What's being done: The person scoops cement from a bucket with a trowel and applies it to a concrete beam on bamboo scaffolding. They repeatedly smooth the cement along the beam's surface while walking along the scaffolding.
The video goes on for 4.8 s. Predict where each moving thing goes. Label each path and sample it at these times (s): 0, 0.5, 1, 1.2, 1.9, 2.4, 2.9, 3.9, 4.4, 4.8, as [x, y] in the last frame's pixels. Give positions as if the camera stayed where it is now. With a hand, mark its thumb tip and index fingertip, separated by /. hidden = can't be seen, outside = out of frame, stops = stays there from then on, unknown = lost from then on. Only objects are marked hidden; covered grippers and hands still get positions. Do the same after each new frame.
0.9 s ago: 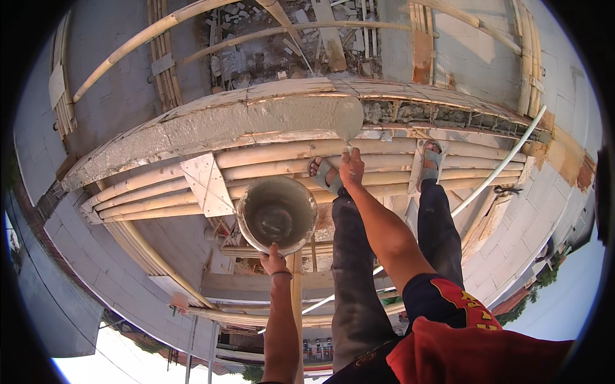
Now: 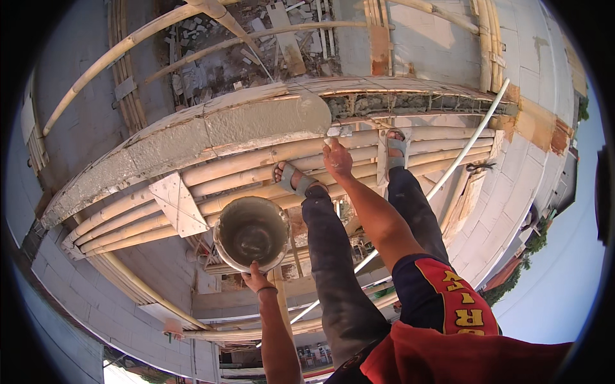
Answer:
cement-stained plastic bucket: [252, 234] [250, 224] [294, 186] [329, 163] [416, 119] [487, 110] [510, 136] [516, 262] [527, 258] [534, 247]
oval-bladed cement trowel: [315, 117] [460, 126] [417, 122] [412, 121] [444, 202] hidden hidden hidden hidden hidden
left hand: [253, 262]/[247, 260] [247, 255]/[239, 254] [288, 220]/[268, 219] [321, 196]/[301, 197] [419, 149]/[394, 137] [496, 109]/[483, 100] [521, 131]/[511, 125] [521, 250]/[518, 246] [529, 246]/[526, 241] [539, 232]/[533, 219]
right hand: [326, 147]/[333, 142] [437, 146]/[435, 142] [415, 137]/[408, 144] [411, 129]/[408, 134] [448, 202]/[442, 209] [421, 253]/[409, 261] [440, 254]/[428, 258] [522, 271]/[516, 268] [541, 253]/[538, 255] [535, 265]/[533, 264]

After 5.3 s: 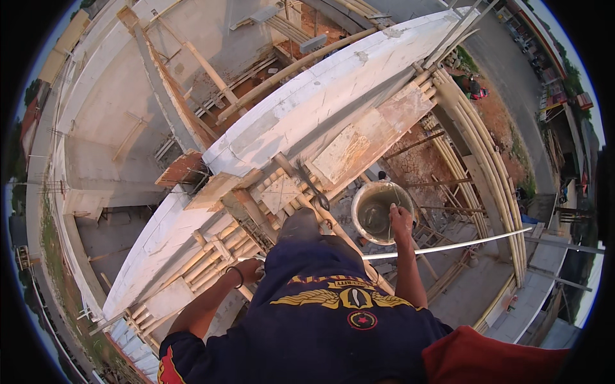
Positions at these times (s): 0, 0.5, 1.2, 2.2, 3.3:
cement-stained plastic bucket: [382, 212] [350, 162] [287, 82] stops
left hand: [265, 275]/[264, 268] [248, 281]/[249, 272] [219, 243]/[224, 234] [223, 204]/[228, 196] [211, 167]/[203, 158]
right hand: [393, 205]/[391, 214] [362, 150]/[361, 163] [287, 83]/[295, 81] [311, 259]/[319, 236] [278, 244]/[297, 223]

